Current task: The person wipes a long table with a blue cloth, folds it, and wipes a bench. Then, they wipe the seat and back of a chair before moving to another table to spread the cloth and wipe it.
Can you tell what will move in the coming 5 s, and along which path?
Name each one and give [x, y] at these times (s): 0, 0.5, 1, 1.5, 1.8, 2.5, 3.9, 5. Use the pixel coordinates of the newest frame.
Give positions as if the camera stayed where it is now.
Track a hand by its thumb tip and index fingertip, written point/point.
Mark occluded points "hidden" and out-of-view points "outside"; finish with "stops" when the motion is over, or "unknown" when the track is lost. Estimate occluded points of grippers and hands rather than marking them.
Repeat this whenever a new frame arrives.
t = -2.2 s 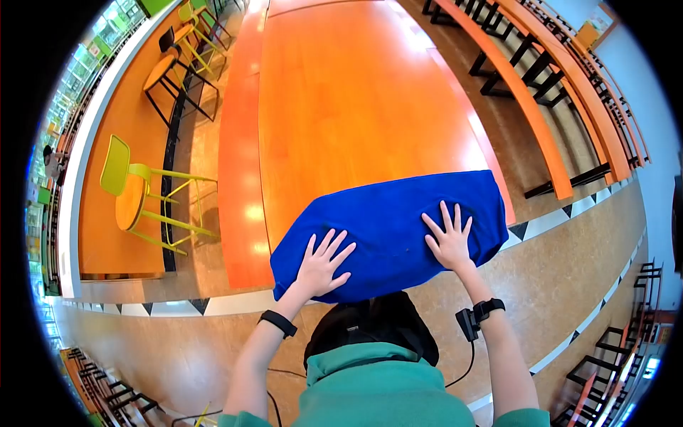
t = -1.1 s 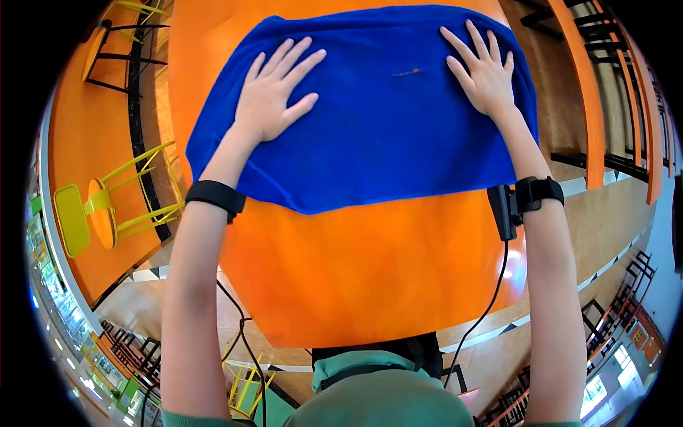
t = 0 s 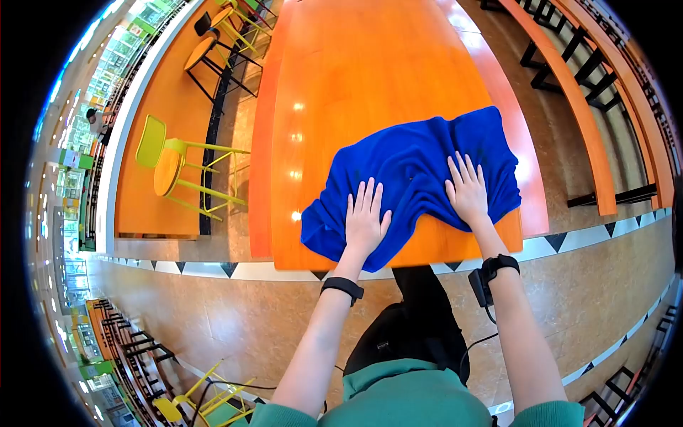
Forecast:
blue cloth: [414, 181] [439, 236] [535, 284] [586, 323] [610, 315] [643, 268] [667, 188] [670, 192]
left hand: [389, 212]/[380, 185] [396, 285]/[398, 251] [527, 250]/[531, 248] [582, 286]/[580, 285] [614, 286]/[615, 281] [643, 237]/[646, 235] [669, 198]/[669, 189] [669, 199]/[670, 188]
right hand: [448, 181]/[451, 157] [464, 266]/[461, 257] [551, 302]/[547, 301] [589, 354]/[592, 347] [603, 340]/[609, 333] [641, 297]/[642, 295] [672, 195]/[673, 190] [672, 207]/[673, 200]

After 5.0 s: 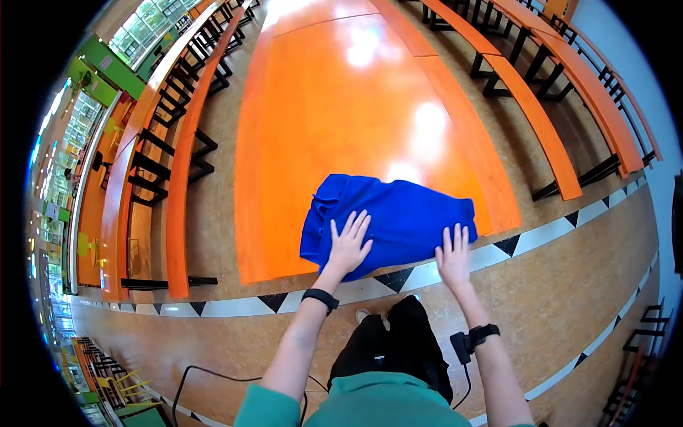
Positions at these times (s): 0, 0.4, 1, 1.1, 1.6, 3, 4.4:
blue cloth: [386, 222] [364, 242] [360, 242] [362, 238] [367, 222] [392, 150] [504, 304]
left hand: [371, 243]/[368, 217] [342, 276]/[337, 251] [351, 275]/[336, 241] [354, 273]/[336, 231] [358, 234]/[341, 201] [363, 147]/[352, 127] [466, 300]/[467, 296]
right hand: [439, 250]/[449, 229] [403, 259]/[421, 240] [386, 244]/[409, 217] [386, 235]/[409, 207] [389, 199]/[406, 173] [388, 124]/[393, 109] [526, 321]/[529, 310]

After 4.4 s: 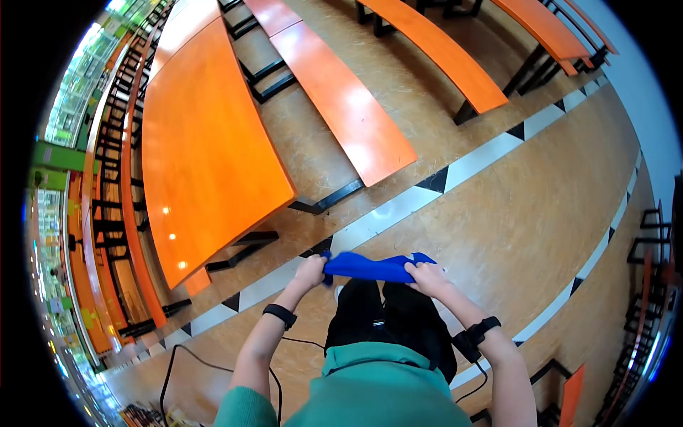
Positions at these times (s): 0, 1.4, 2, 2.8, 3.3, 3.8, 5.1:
blue cloth: [371, 268] [402, 186] [381, 159] [384, 171] [399, 209] [341, 113] [418, 200]
left hand: [322, 271]/[324, 266] [385, 207]/[384, 197] [352, 174]/[352, 164] [369, 202]/[363, 183] [380, 225]/[383, 222] [322, 122]/[317, 104] [397, 213]/[398, 212]
right hand: [410, 284]/[411, 269] [425, 176]/[414, 176] [388, 122]/[380, 125] [404, 167]/[393, 163] [416, 187]/[416, 189] [364, 86]/[355, 78] [427, 178]/[427, 183]

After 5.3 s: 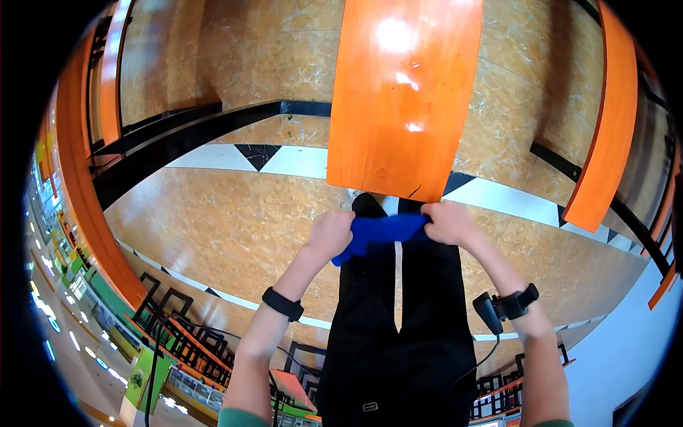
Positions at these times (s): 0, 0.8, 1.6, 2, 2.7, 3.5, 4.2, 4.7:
blue cloth: [382, 231] [399, 35] [383, 168] [357, 222] [410, 61] [400, 56] stops
left hand: [343, 227]/[346, 224] [362, 88]/[383, 62] [373, 212]/[382, 197] [309, 218]/[316, 215] [314, 28]/[302, 2] [376, 128]/[360, 96] stops
right hand: [430, 224]/[426, 220] [465, 81]/[468, 59] [416, 239]/[415, 236] [395, 247]/[399, 239] [511, 58]/[523, 48] [437, 223]/[418, 190] [440, 225]/[415, 198] [435, 219]/[412, 189]

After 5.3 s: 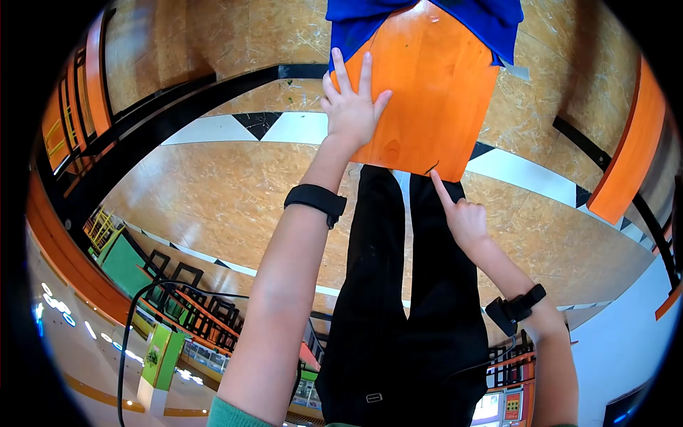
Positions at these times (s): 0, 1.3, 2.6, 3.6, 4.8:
left hand: [387, 93]/[367, 55] [387, 94]/[368, 55] [374, 90]/[364, 62] [367, 85]/[354, 67] [368, 88]/[353, 70]
right hand: [459, 206]/[434, 172] [459, 203]/[432, 171] [437, 178]/[445, 163] [437, 179]/[430, 172] [435, 181]/[437, 174]

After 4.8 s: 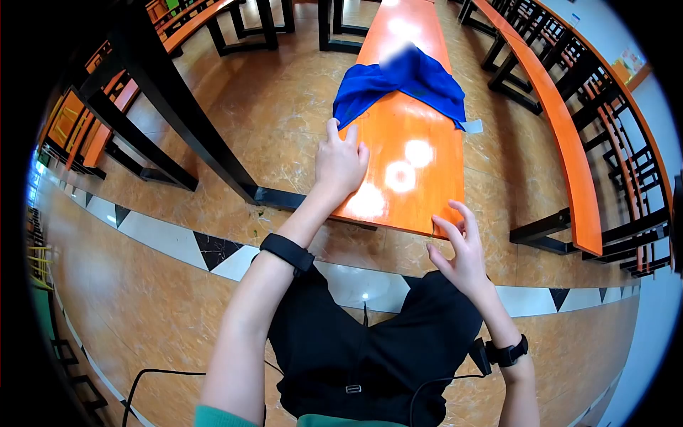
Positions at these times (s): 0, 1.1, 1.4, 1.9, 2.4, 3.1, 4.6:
right hand: [435, 246]/[438, 222] [440, 240]/[440, 231] [453, 217]/[452, 211] [408, 129]/[400, 112] [410, 131]/[400, 108] [405, 126]/[397, 114] [404, 129]/[397, 115]

